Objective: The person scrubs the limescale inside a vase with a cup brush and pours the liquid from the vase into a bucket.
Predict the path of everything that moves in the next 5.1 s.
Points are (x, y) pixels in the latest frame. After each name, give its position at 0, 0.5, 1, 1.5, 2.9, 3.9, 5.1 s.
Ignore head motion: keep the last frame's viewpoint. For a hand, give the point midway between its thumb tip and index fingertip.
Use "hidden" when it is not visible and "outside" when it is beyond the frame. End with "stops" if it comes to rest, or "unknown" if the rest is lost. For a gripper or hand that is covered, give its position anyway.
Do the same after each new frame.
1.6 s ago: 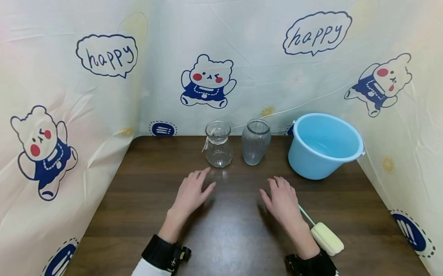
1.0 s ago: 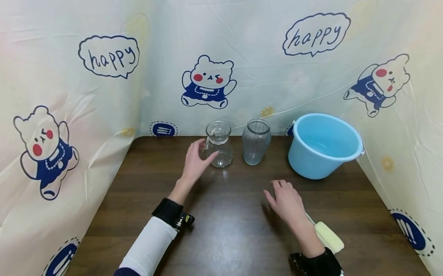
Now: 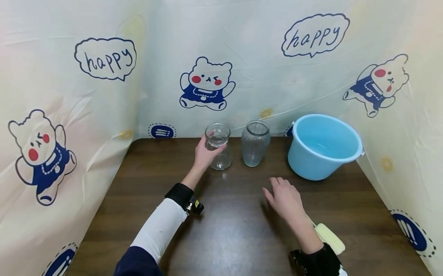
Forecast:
clear glass vase with flared rim and string: (219, 147) (222, 160) (236, 182) (239, 189) stops
green-handled sponge cup brush: (318, 227) (318, 227) (318, 227) (318, 227) (311, 218) (301, 201) (254, 141)
left hand: (213, 138) (217, 152) (231, 174) (235, 181) (207, 176) (202, 179) (201, 183)
right hand: (261, 186) (260, 181) (261, 185) (262, 186) (283, 195) (276, 185) (250, 125)

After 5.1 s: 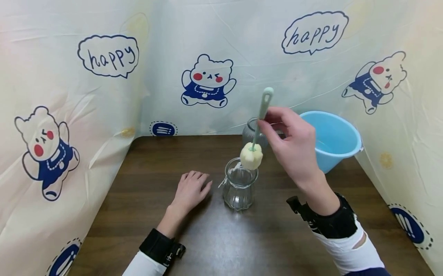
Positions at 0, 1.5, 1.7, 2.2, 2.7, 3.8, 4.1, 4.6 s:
green-handled sponge cup brush: (257, 135) (244, 175) stops
left hand: (203, 180) (202, 181) (201, 180) (202, 181) (202, 182) (204, 181) (206, 182) (220, 182)
right hand: (252, 120) (240, 160) (241, 161) (241, 164) (244, 164) (264, 171) (265, 171) (262, 163)

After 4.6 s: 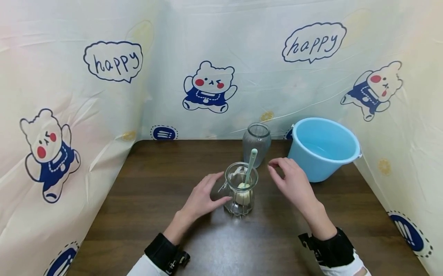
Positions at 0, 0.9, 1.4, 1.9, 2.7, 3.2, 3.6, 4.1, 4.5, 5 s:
green-handled sponge cup brush: (246, 180) (244, 181) (243, 178) (239, 181) (243, 169) (240, 175) (242, 173) (241, 172) (235, 182) (240, 174)
left hand: (221, 186) (236, 185) stops
right hand: (262, 167) (240, 164) (238, 161) (236, 162) (240, 149) (239, 153) (240, 152) (238, 152) (231, 165) (233, 157)

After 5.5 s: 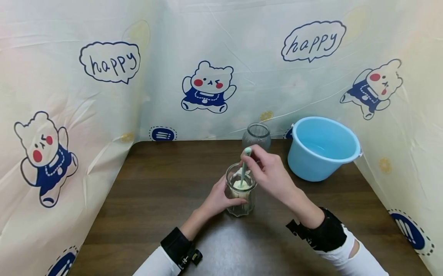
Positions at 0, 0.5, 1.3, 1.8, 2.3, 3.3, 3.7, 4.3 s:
green-handled sponge cup brush: (243, 177) (241, 186) (245, 179) (246, 179) (246, 174) (242, 172) (244, 167) (246, 167)
right hand: (236, 160) (232, 167) (240, 160) (239, 162) (240, 158) (238, 155) (241, 147) (242, 148)

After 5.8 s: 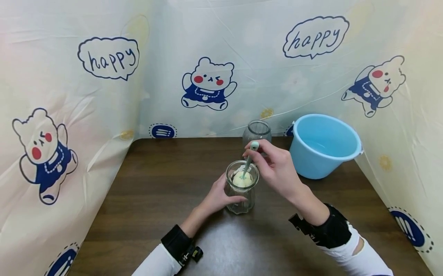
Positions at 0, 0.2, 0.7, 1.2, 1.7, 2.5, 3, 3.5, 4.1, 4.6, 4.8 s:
green-handled sponge cup brush: (246, 169) (245, 172) (244, 172) (244, 181) (245, 179) (244, 184) (246, 177) (246, 180) (242, 184) (241, 180) (239, 184)
right hand: (240, 155) (238, 157) (235, 159) (234, 167) (234, 165) (236, 166) (240, 161) (241, 164) (236, 167) (236, 166) (233, 171)

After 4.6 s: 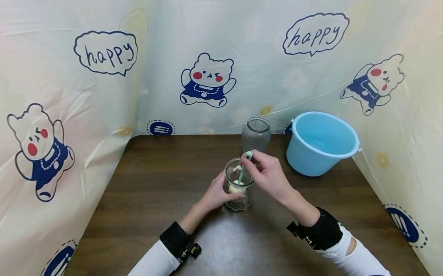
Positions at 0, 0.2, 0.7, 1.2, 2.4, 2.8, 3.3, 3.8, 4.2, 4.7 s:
green-handled sponge cup brush: (240, 178) (239, 182) (240, 175) (239, 174) (236, 175) (242, 167) stops
right hand: (236, 163) (233, 168) (235, 158) (232, 160) (230, 162) (236, 153) (237, 151) (237, 152) (234, 156) (232, 152)

